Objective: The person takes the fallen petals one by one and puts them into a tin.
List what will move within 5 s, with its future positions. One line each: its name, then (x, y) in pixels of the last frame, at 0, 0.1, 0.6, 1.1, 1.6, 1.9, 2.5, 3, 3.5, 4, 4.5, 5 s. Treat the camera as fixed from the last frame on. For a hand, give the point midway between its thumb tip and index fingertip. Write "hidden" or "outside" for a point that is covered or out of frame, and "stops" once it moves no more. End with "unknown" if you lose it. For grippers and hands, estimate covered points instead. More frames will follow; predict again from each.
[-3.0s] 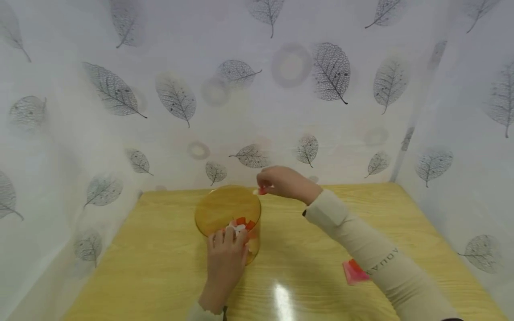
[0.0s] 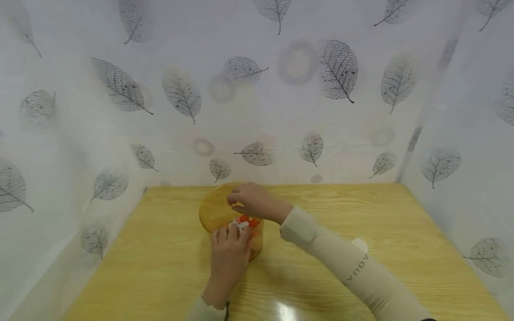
white petal: (360, 244) (360, 244) (360, 244) (361, 244) (336, 213) (280, 192) hidden hidden hidden hidden hidden hidden
red petal: (361, 264) (361, 264) (361, 264) (361, 264) (361, 264) (361, 264) (361, 264) (361, 264) (361, 264) (361, 261) (352, 235) (279, 196)
right hand: (231, 209) (242, 207) (330, 225) (358, 248) (331, 217) (276, 197) (248, 209) (299, 221) (355, 265) (358, 264) (350, 239) (273, 201)

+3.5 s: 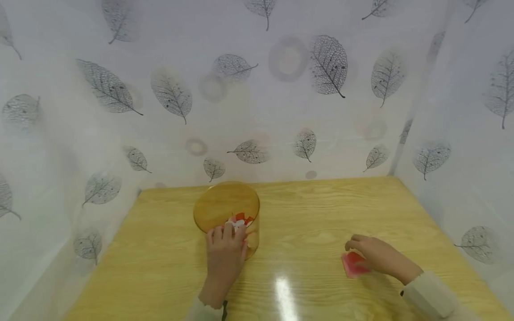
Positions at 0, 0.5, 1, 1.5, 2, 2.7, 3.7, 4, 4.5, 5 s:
red petal: (355, 258) (355, 255) (346, 230) (272, 194) hidden hidden hidden hidden hidden hidden
small peach-pink petal: hidden hidden (355, 253) (355, 253) (355, 253) (355, 253) (351, 249) (325, 221) (236, 201) hidden
right hand: (350, 259) (353, 258) (344, 234) (266, 198) (248, 201) (352, 248) (349, 241) (323, 217) (236, 199) (258, 209)

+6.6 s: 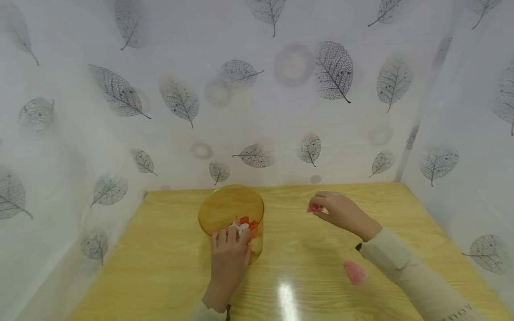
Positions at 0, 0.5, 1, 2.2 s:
dark pink petal: (315, 209) (216, 206) hidden hidden
large light pink petal: (355, 273) hidden hidden (347, 263)
right hand: (310, 215) (215, 211) (218, 216) (344, 263)

